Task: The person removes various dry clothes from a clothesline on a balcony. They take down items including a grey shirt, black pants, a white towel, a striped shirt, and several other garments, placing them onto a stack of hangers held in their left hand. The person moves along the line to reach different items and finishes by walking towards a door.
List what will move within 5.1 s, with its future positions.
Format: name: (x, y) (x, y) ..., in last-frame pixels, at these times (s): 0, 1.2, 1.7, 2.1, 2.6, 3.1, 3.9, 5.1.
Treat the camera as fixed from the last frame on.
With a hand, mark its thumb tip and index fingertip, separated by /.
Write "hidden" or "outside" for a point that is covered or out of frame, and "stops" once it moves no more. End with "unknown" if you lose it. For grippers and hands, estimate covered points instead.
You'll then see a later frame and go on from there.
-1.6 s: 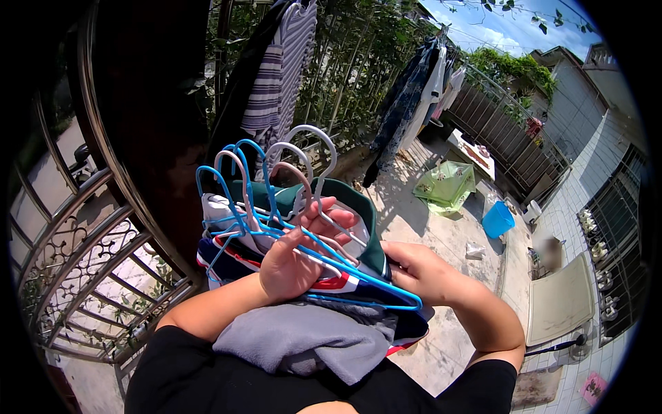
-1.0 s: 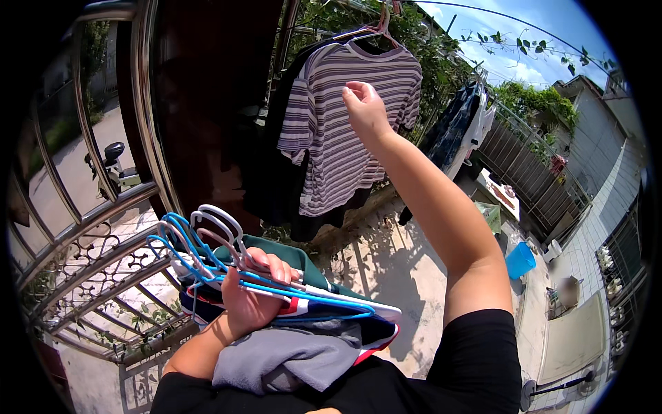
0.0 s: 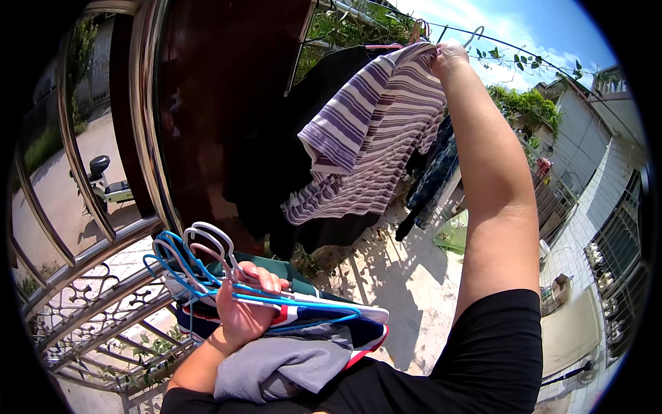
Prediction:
bundle of clothes on hangers: (279, 316) (434, 341) (381, 344) (352, 353) (420, 350) (490, 366) (523, 303) (485, 347)
purple striped T-shirt on a hanger: (372, 140) (456, 323) (404, 322) (393, 323) (461, 340) (571, 332) (637, 277) (599, 312)
left hand: (222, 277)/(254, 271) (409, 304)/(434, 296) (331, 313)/(364, 297) (301, 323)/(332, 289) (403, 319)/(418, 284) (490, 331)/(503, 316) (521, 273)/(529, 271) (474, 321)/(485, 303)
right hand: (420, 59)/(419, 61) (440, 289)/(417, 286) (384, 301)/(356, 312) (397, 308)/(378, 324) (464, 353)/(457, 345) (600, 341)/(601, 337) unknown

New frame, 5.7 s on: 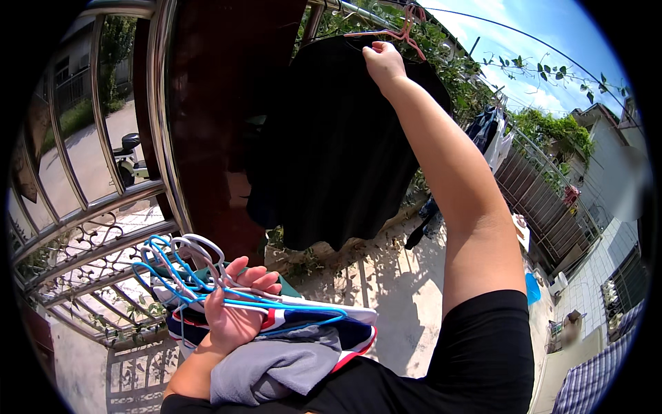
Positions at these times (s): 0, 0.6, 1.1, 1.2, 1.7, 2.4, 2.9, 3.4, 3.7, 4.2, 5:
bundle of clothes on hangers: (271, 323) (273, 295) (392, 326) (415, 336) (486, 380) (508, 374) (523, 341) (529, 367) (511, 376) (493, 333) (469, 278)
black T-shirt on a pink hanger: (346, 145) (407, 168) (547, 244) (562, 271) (607, 353) (593, 365) (602, 334) (598, 336) (545, 342) (493, 324) hidden
left hand: (217, 287)/(245, 258) (228, 256)/(256, 235) (371, 279)/(402, 267) (404, 291)/(431, 281) (493, 339)/(507, 333) (516, 336)/(524, 334) (528, 309)/(537, 310) (534, 336)/(546, 333) (519, 348)/(532, 339) (498, 310)/(511, 301) (454, 262)/(459, 255)
right hand: (367, 47)/(375, 42) (452, 77)/(448, 69) (622, 219)/(622, 199) (635, 245)/(636, 228) unknown

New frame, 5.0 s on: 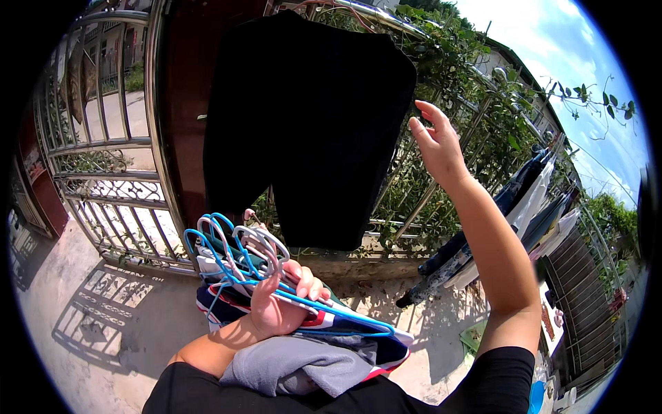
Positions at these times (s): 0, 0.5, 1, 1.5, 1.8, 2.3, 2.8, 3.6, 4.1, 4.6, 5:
bundle of clothes on hangers: (300, 321) (241, 359) (234, 362) (342, 355) (399, 337) (457, 314) (456, 253) (476, 254) (475, 254) (468, 253) (469, 253)
dark navy shorts on a pink hanger: (305, 124) (292, 104) (286, 160) (340, 318) (388, 315) (448, 310) (460, 272) hidden hidden hidden hidden
plain white T-shirt on a hanger: (522, 219) (522, 219) (522, 219) (522, 219) (522, 219) (522, 219) (538, 233) (607, 344) (582, 246) stops
white green-trimmed T-shirt on a hanger: hidden hidden hidden (512, 224) (512, 224) (512, 224) (512, 224) (512, 224) (512, 224) (539, 227) (567, 281)
black sweatpants on a hanger: hidden hidden hidden (530, 216) (530, 216) (530, 216) (530, 216) (530, 216) (530, 216) (540, 202) (551, 229)
left hand: (275, 275)/(300, 277) (177, 341)/(194, 316) (170, 339)/(187, 298) (281, 318)/(317, 283) (370, 291)/(392, 280) (443, 272)/(456, 268) (442, 221)/(453, 222) (469, 224)/(479, 228) (468, 228)/(478, 232) (461, 227)/(470, 230) (466, 225)/(476, 229)
right hand: (413, 122)/(419, 106) (365, 7)/(384, 13) (349, 56)/(339, 48) (261, 269)/(252, 244) (397, 334)/(388, 339) (521, 230)/(527, 223) (560, 230)/(570, 232) unknown

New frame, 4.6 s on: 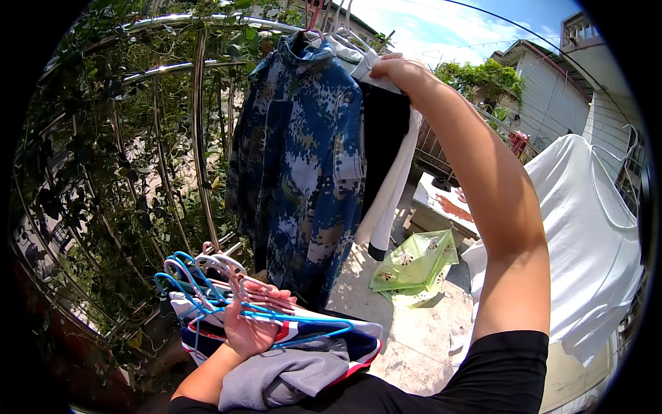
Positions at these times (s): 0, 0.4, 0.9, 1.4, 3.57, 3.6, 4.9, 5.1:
bundle of clothes on hangers: (281, 333) (281, 335) (336, 387) (426, 403) outside outside (575, 405) (579, 397)
white green-trimmed T-shirt on a hanger: (398, 171) (515, 258) (600, 365) hidden (599, 360) (598, 355) hidden hidden
black sweatpants on a hanger: (383, 145) (446, 192) (558, 305) (579, 321) (513, 263) stops
left hand: (236, 297)/(259, 285) (242, 288)/(268, 278) (309, 327)/(344, 324) (419, 353)/(442, 352) outside outside (581, 384)/(586, 378) (584, 375)/(588, 370)
right hand: (373, 73)/(373, 68) (524, 120)/(518, 108) unknown

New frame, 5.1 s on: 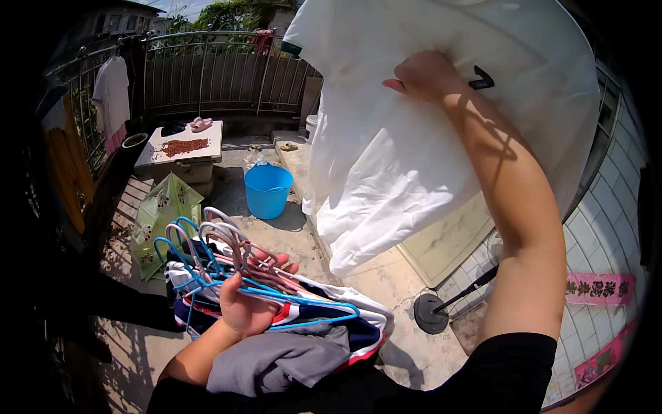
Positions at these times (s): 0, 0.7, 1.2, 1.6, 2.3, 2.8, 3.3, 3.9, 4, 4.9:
bundle of clothes on hangers: (279, 316) (274, 296) (262, 293) (270, 276) (381, 224) (387, 219) (346, 215) (359, 224) (366, 226) (448, 221)
white green-trimmed T-shirt on a hanger: (424, 124) (368, 127) (368, 126) (401, 134) (505, 150) (505, 146) (505, 146) (488, 165) (487, 164) (484, 137)
left hand: (236, 274)/(267, 251) (249, 253)/(275, 241) (236, 249)/(261, 238) (244, 236)/(267, 228) (354, 192)/(368, 185) (365, 190)/(375, 185) (320, 187)/(331, 179) (337, 192)/(353, 188) (344, 194)/(359, 190) (435, 194)/(444, 193)
right hand: (393, 83)/(415, 85) (453, 40)/(450, 31) (468, 53)/outside (513, 84)/(531, 44) (551, 117)/(559, 87) (508, 113)/(512, 95) (528, 97)/(530, 85) (575, 130)/(587, 130) (573, 128)/(586, 128) (550, 100)/(550, 101)

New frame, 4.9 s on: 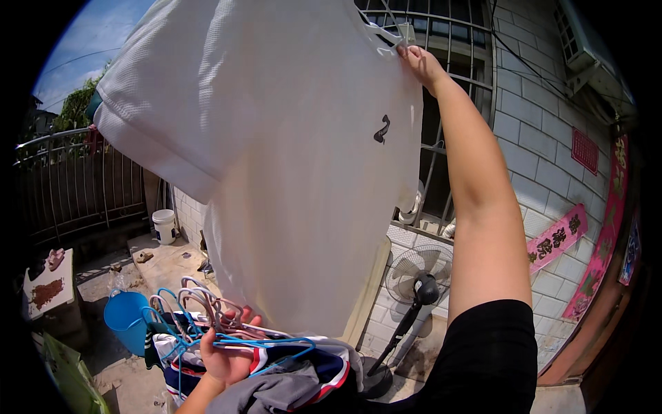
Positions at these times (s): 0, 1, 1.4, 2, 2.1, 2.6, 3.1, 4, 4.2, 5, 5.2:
bundle of clothes on hangers: (259, 362) (255, 320) (261, 305) (266, 313) (251, 337) (132, 393) hidden hidden hidden hidden hidden
white green-trimmed T-shirt on a hanger: (300, 166) (415, 205) (406, 124) (373, 184) (373, 184) hidden hidden hidden hidden hidden hidden
left hand: (211, 327)/(233, 313) (222, 287)/(241, 279) (221, 282)/(237, 269) (232, 295)/(243, 280) (221, 305)/(229, 288) (99, 365)/(105, 345) unknown
right hand: (398, 45)/(399, 51) (477, 129)/(487, 133) (449, 69)/(461, 74) (387, 111)/(386, 101) (332, 177)/(324, 164) (169, 322)/(159, 335) (110, 390)/(116, 403) unknown

